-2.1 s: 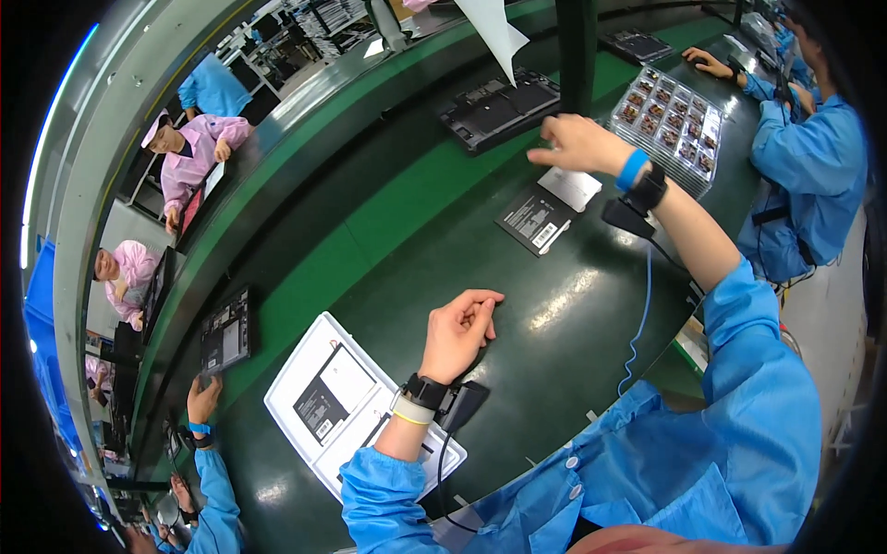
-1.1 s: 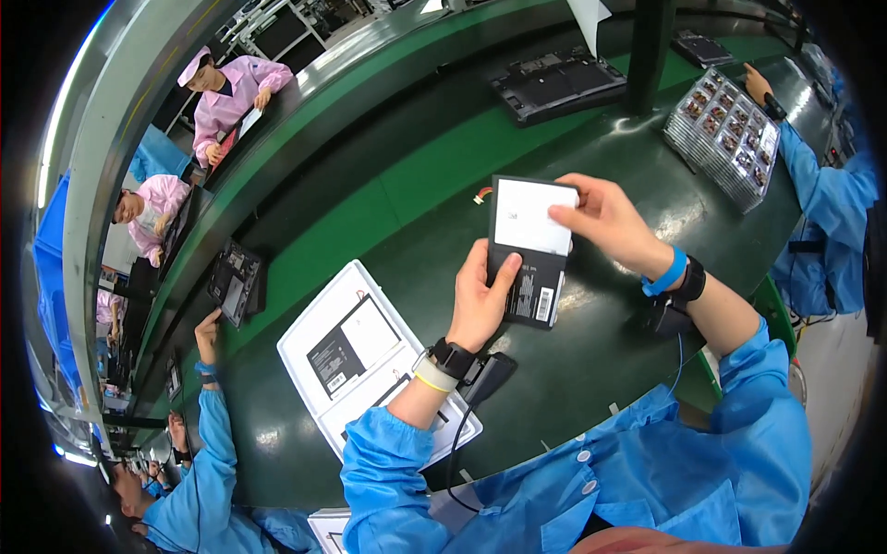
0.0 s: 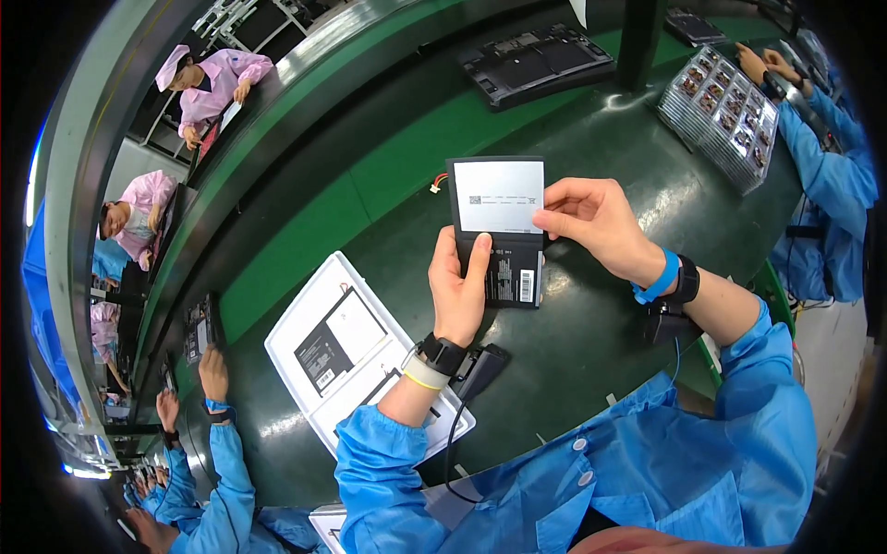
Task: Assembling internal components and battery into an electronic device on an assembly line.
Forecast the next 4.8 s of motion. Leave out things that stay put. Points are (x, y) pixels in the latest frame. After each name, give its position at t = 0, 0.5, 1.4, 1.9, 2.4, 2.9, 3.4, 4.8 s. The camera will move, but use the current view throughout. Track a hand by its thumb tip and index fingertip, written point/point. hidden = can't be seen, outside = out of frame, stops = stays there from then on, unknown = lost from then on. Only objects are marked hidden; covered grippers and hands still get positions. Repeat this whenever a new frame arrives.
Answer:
flat black battery with white label: (498, 233) (496, 233) (464, 229) (484, 245) (427, 243) (399, 261) (390, 247) (467, 78)
tan adhesive backing strips: hidden hidden hidden hidden (470, 260) (490, 259) (773, 236) hidden
left hand: (483, 234)/(481, 230) (526, 261)/(456, 200) (480, 241)/(440, 218) (523, 272)/(453, 213) (449, 247)/(411, 212) (380, 278)/(414, 214) (369, 257)/(425, 208) (463, 127)/(404, 53)
right hand: (539, 218)/(530, 207) (539, 222)/(529, 212) (522, 248)/(513, 239) (519, 277)/(512, 268) (512, 290)/(503, 281) (520, 239)/(521, 235) (795, 247)/(793, 240) (508, 25)/(505, 15)

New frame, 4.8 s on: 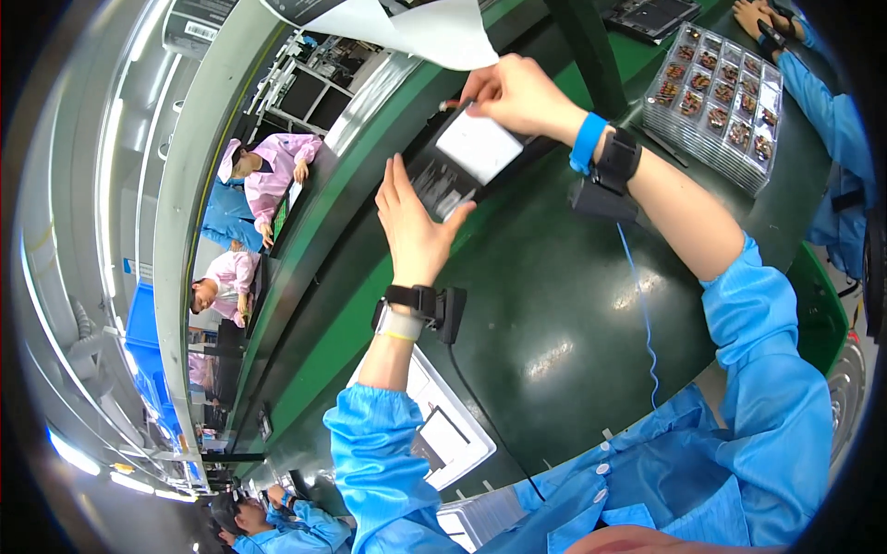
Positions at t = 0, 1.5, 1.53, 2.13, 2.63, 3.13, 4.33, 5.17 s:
flat black battery with white label: (462, 161) (491, 105) (493, 105) (476, 141) (469, 159) (462, 177) (457, 192) (452, 193)
black open device chassis: (471, 169) (484, 155) (485, 154) (473, 166) (473, 166) (470, 177) (457, 188) (447, 185)
left hand: (466, 206)/(401, 160) (476, 159)/(476, 164) (477, 160)/(479, 165) (465, 169)/(464, 168) (455, 184)/(449, 177) (451, 237)/(410, 177) (444, 249)/(422, 191) (464, 224)/(434, 191)
right hand: (474, 109)/(470, 99) (518, 66)/(521, 57) (520, 65)/(523, 57) (486, 96)/(483, 89) (479, 116)/(477, 112) (477, 130)/(479, 124) (499, 190)/(469, 148) (485, 202)/(469, 165)

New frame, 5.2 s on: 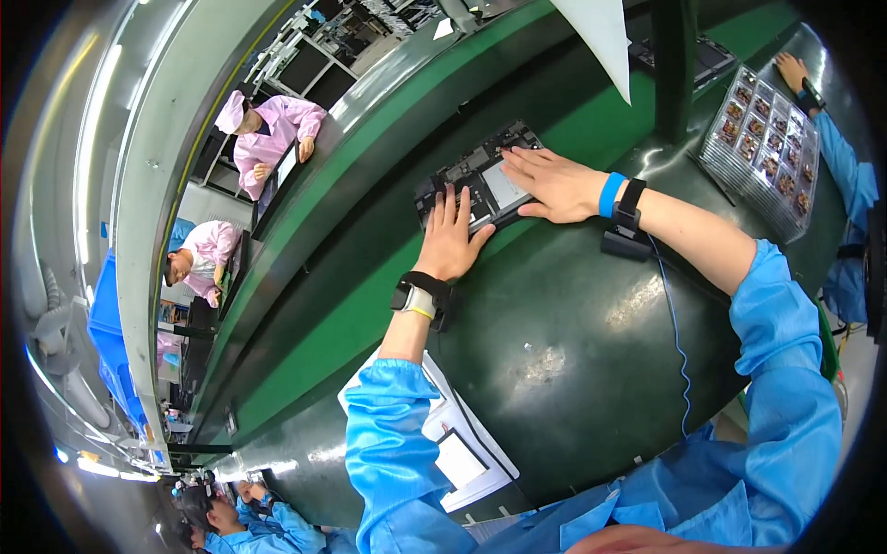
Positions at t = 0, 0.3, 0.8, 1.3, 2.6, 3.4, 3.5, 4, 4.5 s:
flat black battery with white label: (488, 193) (485, 199) (477, 200) (471, 195) (451, 203) stops
flat black battery with white label: hidden hidden hidden hidden (413, 402) (413, 402) (413, 402) (487, 373) (500, 361)
white plastic tray: (437, 427) (437, 427) (437, 427) (437, 427) (437, 427) (442, 421) (432, 417) (504, 399) (526, 385)
black open device chassis: (482, 183) (479, 188) (473, 190) (465, 188) (442, 211) stops
right hand: (522, 208)/(508, 165) (507, 223)/(488, 181) (505, 224)/(492, 171) (502, 222)/(487, 166) (462, 291)/(496, 283) (484, 300)/(513, 297) (484, 304)/(513, 301) (492, 263)/(522, 272) (554, 274)/(576, 293)

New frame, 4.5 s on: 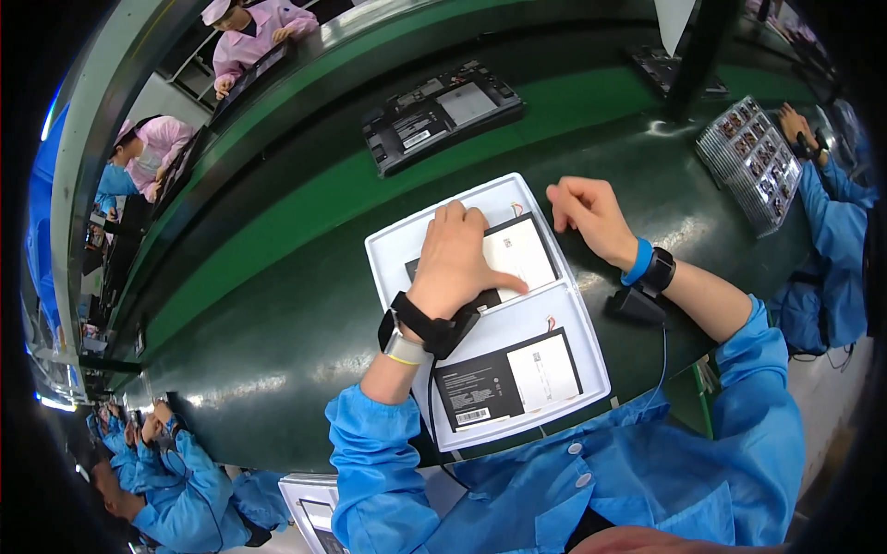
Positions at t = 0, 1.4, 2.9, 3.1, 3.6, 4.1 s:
flat black battery with white label: (482, 263) (478, 217) (497, 218) (497, 218) (464, 196) (481, 202)
left hand: (518, 289)/(481, 226) (482, 186)/(466, 184) (532, 228)/(471, 157) (532, 228)/(472, 155) (476, 180)/(432, 145) (494, 189)/(435, 151)
right hand: (549, 193)/(564, 220) (523, 225)/(520, 227) (529, 214)/(524, 219) (529, 216)/(525, 218) (535, 203)/(534, 201) (528, 233)/(529, 226)

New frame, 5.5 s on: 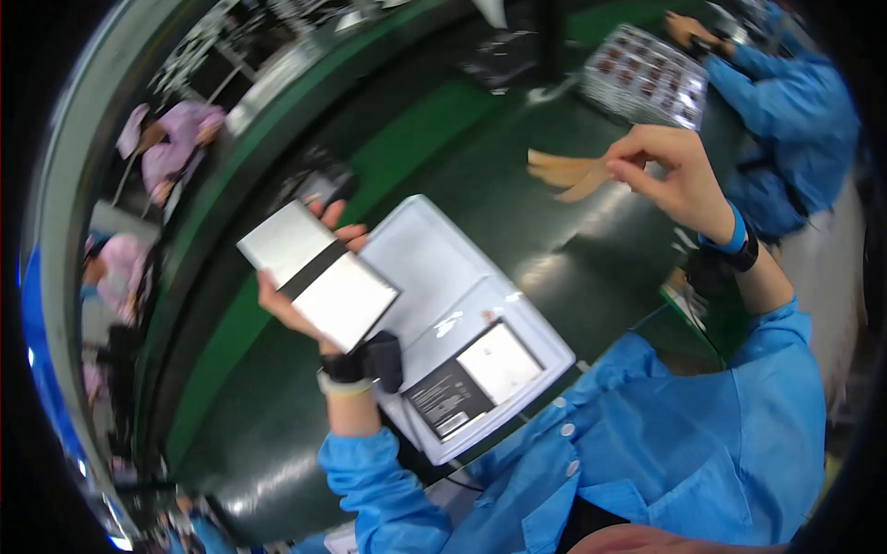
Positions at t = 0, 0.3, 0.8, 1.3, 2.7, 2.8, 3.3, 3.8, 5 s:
flat black battery with white label: (317, 273) (316, 272) (329, 279) (457, 252) (564, 142) (565, 141) (561, 145) (558, 149) (460, 80)
black open device chassis: (504, 58) (504, 58) (504, 58) (504, 58) (481, 71) (482, 69) (479, 69) (408, 131) (392, 144)
tan adhesive backing strips: (568, 173) (721, 209) hidden hidden hidden hidden hidden hidden hidden
left hand: (260, 273)/(311, 202) (265, 265)/(314, 198) (276, 269)/(334, 207) (486, 280)/(419, 183) (454, 102)/(448, 107) (458, 97)/(454, 107) (441, 91)/(441, 96) (358, 169)/(354, 174) (405, 129)/(395, 138)
right hand: (614, 167)/(611, 162) (744, 209)/(744, 210) (727, 246)/(737, 251) (547, 182)/(526, 177) (596, 108)/(600, 113) (598, 107)/(602, 112) (595, 108)/(598, 112) (594, 109)/(597, 113) (485, 30)/(490, 32)

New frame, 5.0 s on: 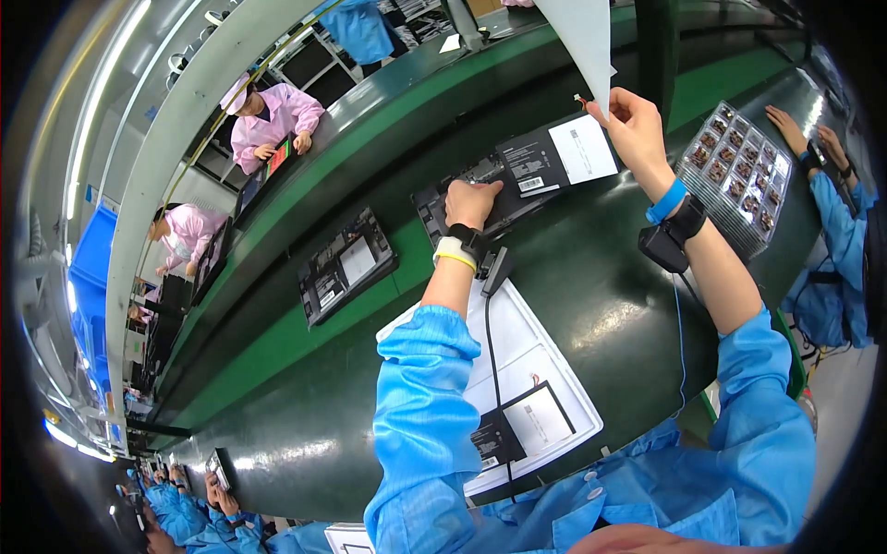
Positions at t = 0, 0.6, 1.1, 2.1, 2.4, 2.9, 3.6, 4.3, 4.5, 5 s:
flat black battery with white label: (557, 155) (556, 146) (553, 147) (553, 147) (552, 147) (552, 147) (525, 167) (451, 213) (458, 213) (453, 222)
black open device chassis: (482, 197) (488, 200) (480, 203) (460, 205) (462, 204) (455, 203) (462, 218) (452, 224) (455, 222) (448, 224)
left hand: (498, 185)/(487, 191) (478, 188)/(468, 196) (470, 194)/(460, 202) (448, 190)/(446, 199) (444, 193)/(442, 198) (433, 197)/(436, 202) (429, 209)/(428, 208) (417, 259)/(392, 216) (424, 280)/(394, 212) (421, 282)/(402, 214)
right hand: (588, 106)/(592, 108) (587, 100)/(586, 101) (584, 101)/(585, 101) (573, 93)/(571, 95) (572, 93)/(569, 94) (572, 91)/(570, 91) (549, 113)/(553, 114) (486, 159)/(489, 161) (489, 159)/(492, 161) (478, 173)/(482, 170)

